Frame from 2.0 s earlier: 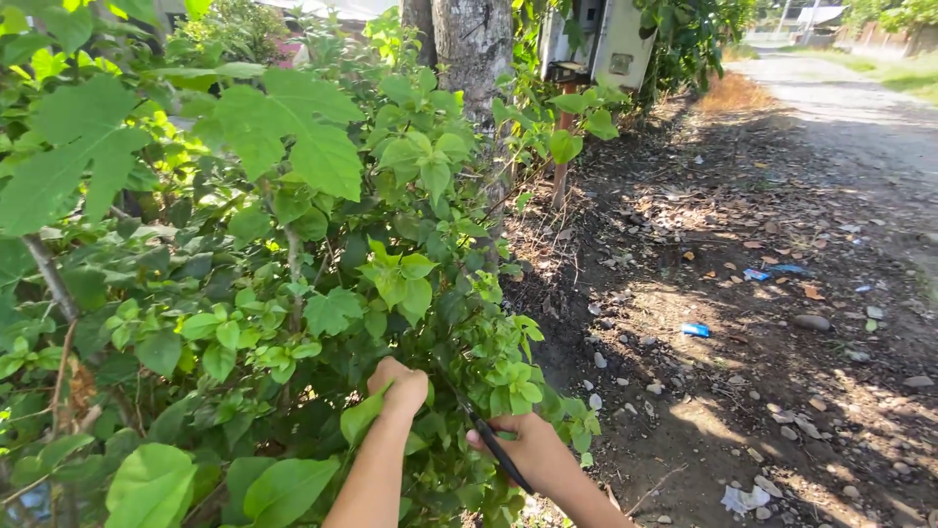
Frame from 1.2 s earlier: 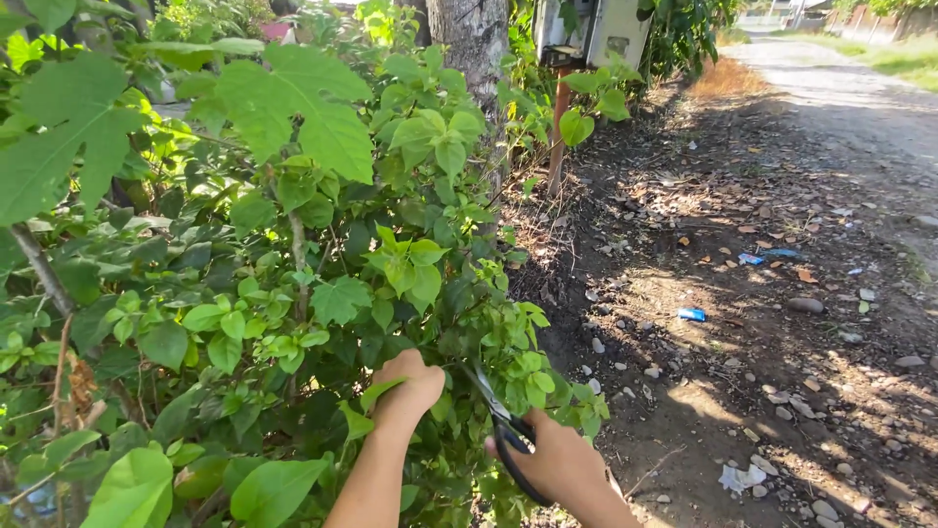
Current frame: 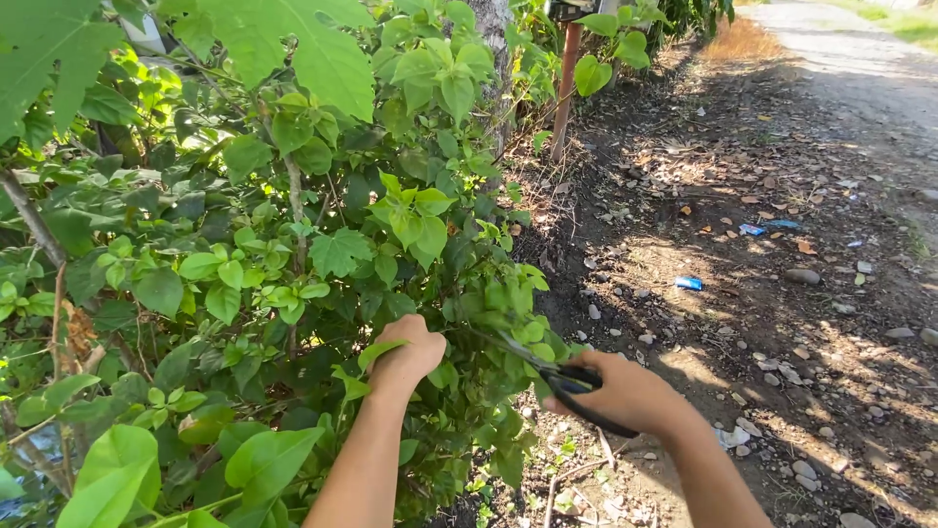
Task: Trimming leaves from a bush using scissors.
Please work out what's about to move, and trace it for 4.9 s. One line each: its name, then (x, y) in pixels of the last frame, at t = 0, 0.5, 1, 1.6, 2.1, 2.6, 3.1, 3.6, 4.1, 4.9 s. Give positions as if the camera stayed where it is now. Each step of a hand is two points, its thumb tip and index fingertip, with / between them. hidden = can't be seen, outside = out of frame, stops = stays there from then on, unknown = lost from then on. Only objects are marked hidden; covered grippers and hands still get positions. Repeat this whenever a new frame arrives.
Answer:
black-handled scissors: (553, 375) (524, 373) (485, 372) (512, 396) (484, 398) (498, 395) (515, 405) (498, 385) (513, 396) (510, 379)
left hand: (427, 342)/(419, 342) (432, 343)/(425, 341) (441, 348)/(435, 343) (407, 324)/(408, 322) (419, 309)/(414, 312) (414, 309)/(412, 311) (428, 309)/(425, 314) (426, 313)/(423, 320) (414, 318)/(409, 319) (429, 322)/(403, 306)
right hand: (545, 407)/(565, 381) (510, 397)/(540, 391) (471, 396)/(514, 385) (503, 391)/(502, 421) (501, 380)/(463, 442) (509, 383)/(494, 416) (505, 426)/(519, 403) (509, 391)/(487, 401) (511, 416)/(508, 418) (509, 401)/(509, 384)

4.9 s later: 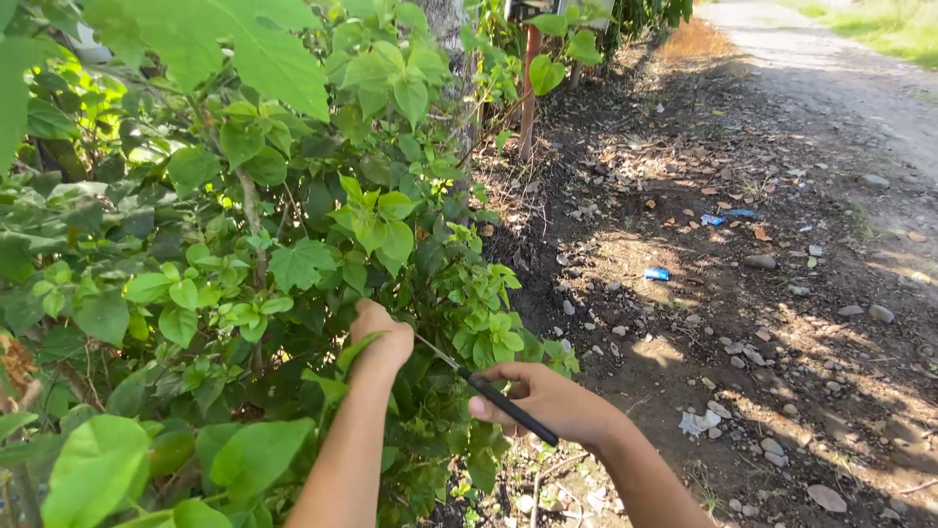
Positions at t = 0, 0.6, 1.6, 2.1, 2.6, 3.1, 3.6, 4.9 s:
black-handled scissors: (476, 383) (453, 389) (495, 362) (495, 359) (504, 366) (489, 368) (485, 368) (483, 376)
left hand: (397, 329)/(370, 314) (392, 337)/(371, 319) (387, 300)/(381, 303) (386, 306)/(391, 304) (397, 307)/(396, 313) (381, 303)/(379, 298) (371, 318)/(380, 310) (403, 332)/(404, 333)
right hand: (474, 406)/(477, 388) (435, 407)/(453, 404) (499, 402)/(510, 360) (498, 382)/(505, 363) (505, 388)/(510, 371) (495, 396)/(493, 372) (499, 404)/(495, 369) (488, 421)/(493, 371)

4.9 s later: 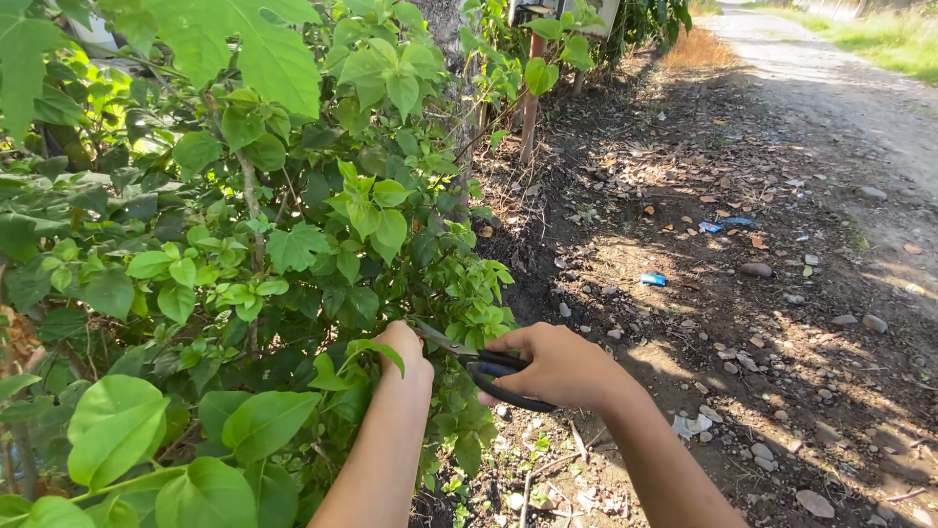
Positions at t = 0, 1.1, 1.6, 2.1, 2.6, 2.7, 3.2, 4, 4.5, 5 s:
black-handled scissors: (479, 362) (476, 391) (527, 372) (548, 417) (535, 420) (529, 422) (513, 409) (505, 412) stops
left hand: (404, 324)/(406, 325) (405, 337)/(404, 338) (455, 300)/(453, 308) (537, 320)/(538, 285) (500, 351)/(500, 337) (493, 348)/(493, 326) (470, 334)/(479, 305) (466, 332)/(469, 328) (472, 345)/(477, 342) (469, 351)/(464, 355)
right hand: (482, 403)/(489, 359) (460, 400)/(466, 398) (534, 378)/(510, 405) (543, 401)/(528, 434) (513, 412)/(522, 429) (508, 415)/(518, 434) (494, 422)/(507, 412) (485, 407)/(484, 425) (486, 399)/(491, 443) (485, 400)/(491, 434)

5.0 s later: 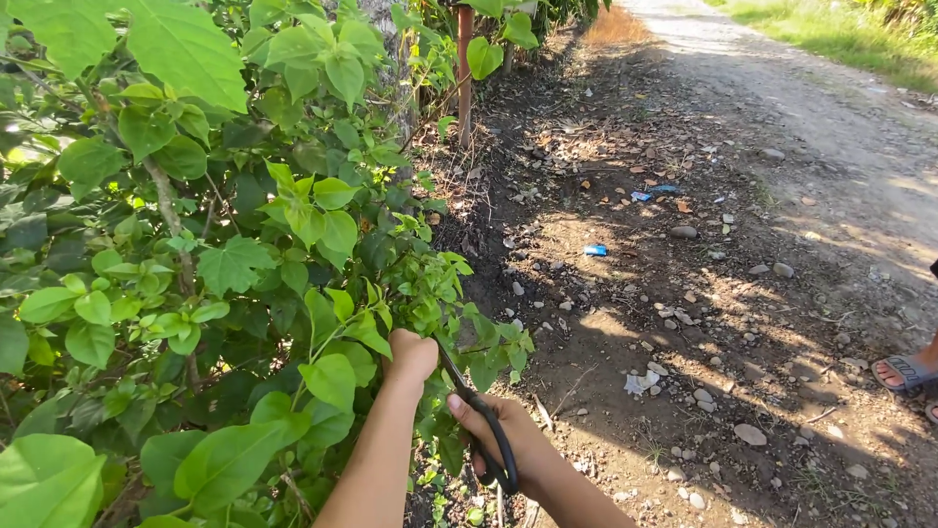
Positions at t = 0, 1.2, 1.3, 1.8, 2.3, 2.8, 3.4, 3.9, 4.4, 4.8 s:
black-handled scissors: (471, 403) (454, 399) (458, 396) (465, 402) (468, 383) (454, 383) (439, 386) (444, 404) (448, 390) (446, 375)
left hand: (430, 344)/(425, 350) (406, 339)/(415, 345) (406, 335)/(405, 344) (411, 329)/(410, 333) (408, 332)/(410, 333) (403, 334)/(402, 334) (413, 342)/(416, 341) (415, 346)/(406, 342) (414, 342)/(413, 344) (416, 349)/(416, 353)
right hand: (452, 396)/(462, 430) (428, 406)/(445, 411) (435, 404)/(442, 399) (462, 391)/(456, 420) (490, 341)/(430, 378) (467, 350)/(424, 375) (449, 350)/(412, 399) (447, 361)/(414, 397) (461, 354)/(415, 400) (449, 333)/(431, 371)

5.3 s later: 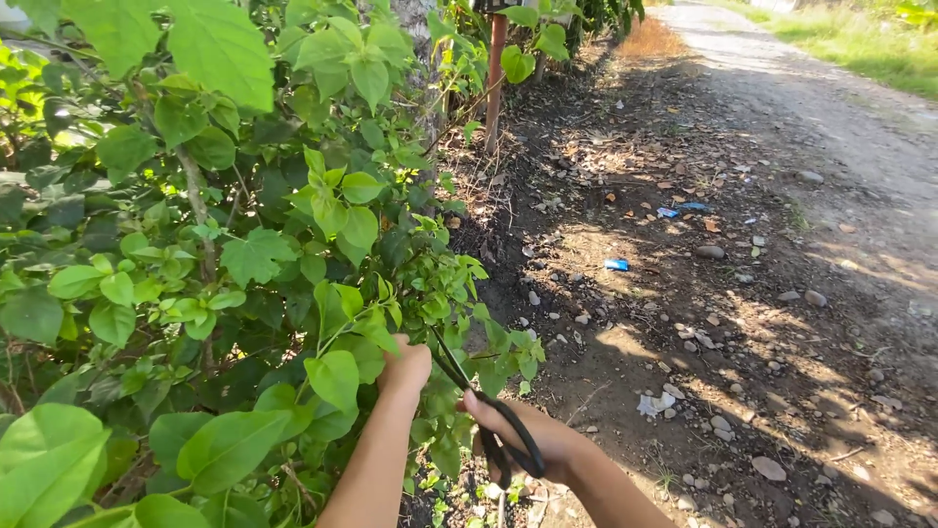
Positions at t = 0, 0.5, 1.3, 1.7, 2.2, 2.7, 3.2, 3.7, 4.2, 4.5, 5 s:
black-handled scissors: (475, 397) (484, 390) (483, 400) (512, 406) (515, 386) (484, 344) (443, 328) (397, 328) (396, 314) (391, 320) (400, 343)
left hand: (420, 351)/(406, 337) (430, 346)/(421, 318) (441, 335)/(431, 313) (482, 333)/(476, 310) (478, 316)/(451, 281) (406, 262)/(393, 238) (323, 160)/(296, 152) (360, 237)/(351, 235) (366, 297)/(359, 302) (369, 307)/(365, 310) (361, 307)/(354, 305)
right hand: (470, 394)/(459, 417) (468, 383)/(477, 416) (471, 399)/(466, 413) (494, 406)/(492, 402) (489, 395)/(496, 377) (464, 355)/(458, 338) (425, 359)/(415, 314) (426, 313)/(354, 337) (441, 284)/(354, 325) (422, 294)/(361, 340) (415, 323)/(371, 341)

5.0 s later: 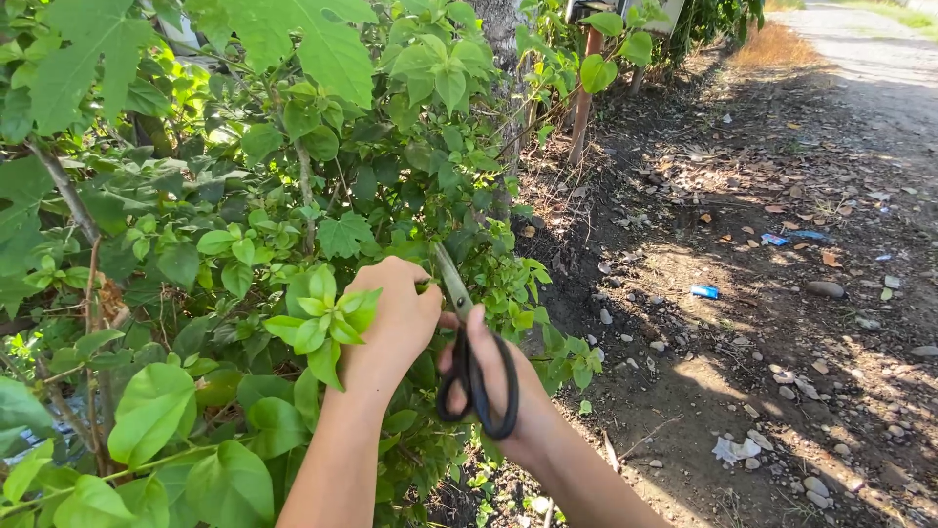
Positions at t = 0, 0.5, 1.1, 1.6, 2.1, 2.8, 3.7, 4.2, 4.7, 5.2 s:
black-handled scissors: (465, 326) (470, 377) (469, 392) (474, 370) (470, 372) (480, 350) (452, 348) (449, 333) (432, 327) (432, 319)
left hand: (434, 289)/(428, 288) (443, 275)/(435, 279) (443, 270)/(435, 269) (457, 278)/(451, 275) (464, 279)/(458, 278) (468, 278)/(456, 284) (389, 264)/(381, 220) (393, 258)/(398, 251) (409, 260)/(408, 258) (409, 267)/(408, 259)
right hand: (479, 308)/(439, 322) (432, 415)/(454, 363) (437, 438)/(451, 369) (453, 371)/(445, 383) (448, 363)/(440, 358) (455, 333)/(446, 334) (429, 357)/(437, 359) (424, 340)/(433, 339) (403, 351)/(433, 327) (407, 344)/(444, 313)

